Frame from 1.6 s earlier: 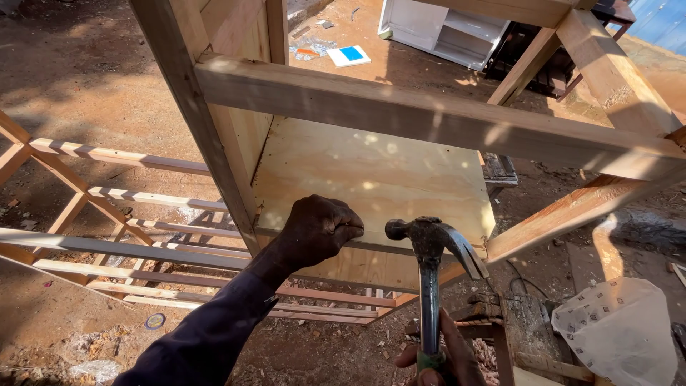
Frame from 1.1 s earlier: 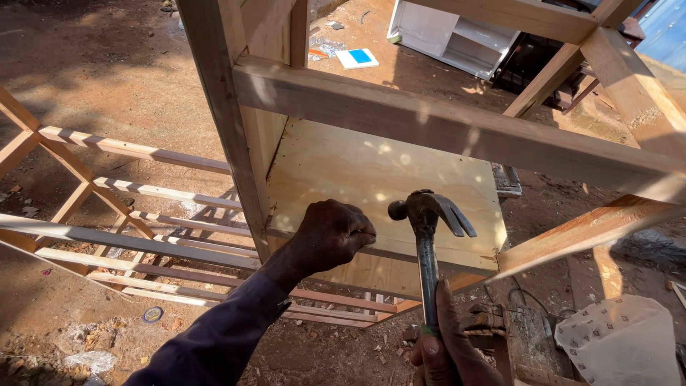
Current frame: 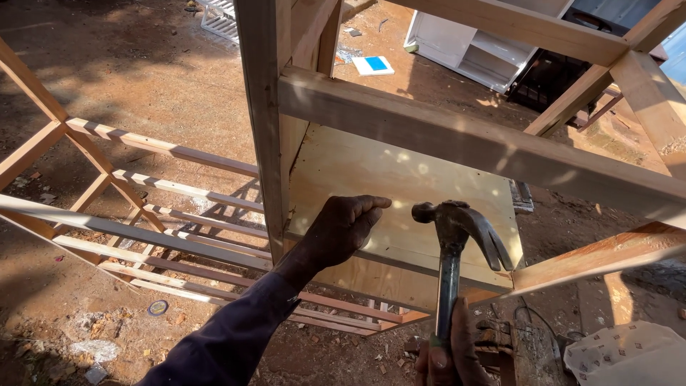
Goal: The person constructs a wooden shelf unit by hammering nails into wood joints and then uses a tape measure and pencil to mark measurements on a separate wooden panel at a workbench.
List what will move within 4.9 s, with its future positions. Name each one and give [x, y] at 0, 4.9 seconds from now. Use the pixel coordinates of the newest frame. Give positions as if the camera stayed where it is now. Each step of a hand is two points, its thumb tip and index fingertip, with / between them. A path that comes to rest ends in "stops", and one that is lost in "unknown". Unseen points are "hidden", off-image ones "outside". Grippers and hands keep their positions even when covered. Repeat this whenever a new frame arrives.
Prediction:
steel claw hammer: [449, 270] [391, 297]
left hand: [380, 213]/[390, 201] [330, 231]/[333, 237]
right hand: [459, 346]/[458, 302] [389, 345]/[396, 310]

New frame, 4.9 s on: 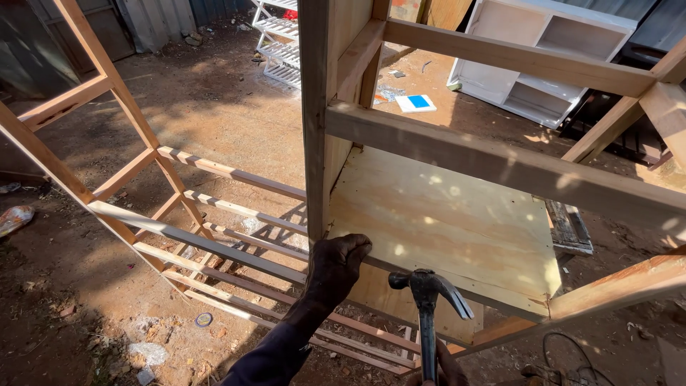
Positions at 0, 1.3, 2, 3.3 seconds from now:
steel claw hammer: [427, 320] [401, 256] [397, 265] [410, 367]
left hand: [368, 244]/[371, 251] [352, 234]/[347, 257] [351, 237]/[348, 262] [340, 316]/[403, 327]
right hand: [422, 367]/[431, 334] [412, 309]/[419, 268] [406, 311]/[416, 271] outside/[380, 376]

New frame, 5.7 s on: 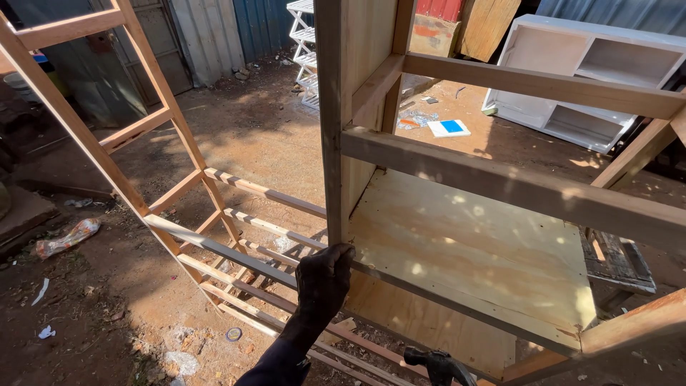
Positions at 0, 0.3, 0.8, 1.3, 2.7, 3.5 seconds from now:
steel claw hammer: hidden hidden hidden [423, 318] [367, 274] [379, 268]
left hand: [351, 250]/[352, 251] [347, 254]/[349, 251] [346, 256]/[349, 254] [349, 255]/[348, 256] [364, 271]/[345, 273] [365, 277]/[333, 288]

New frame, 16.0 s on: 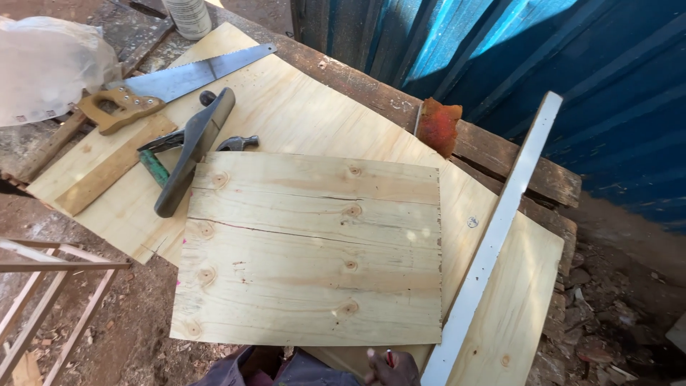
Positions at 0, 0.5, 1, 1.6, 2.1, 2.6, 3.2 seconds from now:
knotty plywood panel: [311, 249] [306, 252] [349, 220] [335, 226] stops
black and yellow tape measure: hidden hidden outside [278, 336] [299, 351] [240, 335] [241, 315]
red pencil: [390, 359] [407, 349] [441, 288] [325, 326] [341, 329] [501, 284] [489, 268]
right hand: [370, 347]/[375, 364] [390, 329]/[393, 348] [424, 274]/[420, 296] [291, 332]/[295, 355] [312, 348]/[326, 347] [473, 276]/[475, 278] [470, 260]/[467, 259]

